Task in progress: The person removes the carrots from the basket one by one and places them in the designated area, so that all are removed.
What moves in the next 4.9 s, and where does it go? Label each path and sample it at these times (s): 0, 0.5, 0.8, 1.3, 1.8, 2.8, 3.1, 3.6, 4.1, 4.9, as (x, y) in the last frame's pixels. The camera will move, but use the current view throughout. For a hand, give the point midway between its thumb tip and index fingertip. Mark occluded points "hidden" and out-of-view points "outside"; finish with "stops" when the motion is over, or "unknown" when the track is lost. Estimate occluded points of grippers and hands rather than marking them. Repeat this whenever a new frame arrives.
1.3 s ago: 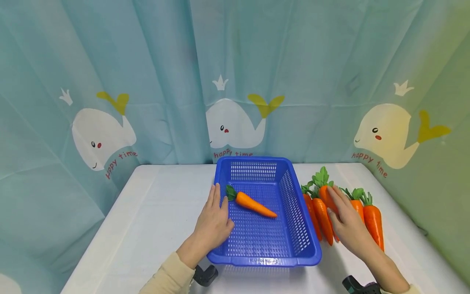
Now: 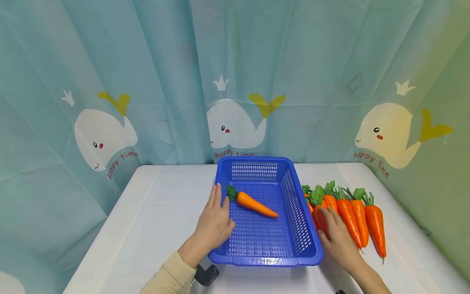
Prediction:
right hand: (320, 220) (321, 220) (322, 222) (325, 216) (310, 198) (263, 186) (258, 187) (255, 187) (253, 192) (250, 206)

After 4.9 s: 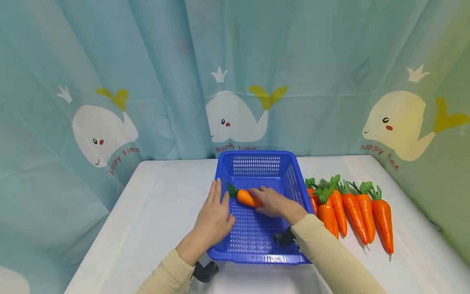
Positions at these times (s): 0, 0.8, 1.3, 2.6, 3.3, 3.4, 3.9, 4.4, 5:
slim orange carrot with green leaves: (252, 201) (252, 199) (254, 198) (258, 188) (259, 189) (259, 189) (261, 181) (265, 180) (271, 178)
right hand: (251, 202) (249, 199) (247, 198) (256, 192) (255, 195) (255, 194) (256, 184) (263, 181) (269, 180)

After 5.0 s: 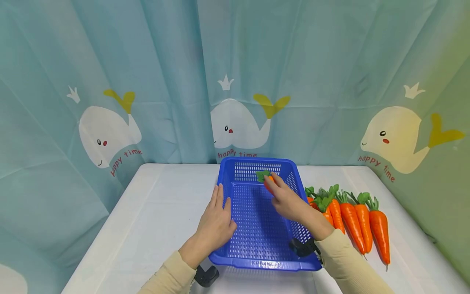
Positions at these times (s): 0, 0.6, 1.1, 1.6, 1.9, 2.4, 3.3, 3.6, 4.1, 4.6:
slim orange carrot with green leaves: (272, 185) (279, 183) (286, 185) (294, 186) (302, 188) (314, 193) (325, 206) (324, 209) (321, 210) (318, 214)
right hand: (270, 186) (276, 184) (284, 185) (293, 186) (299, 187) (311, 191) (321, 203) (320, 204) (316, 206) (307, 211)

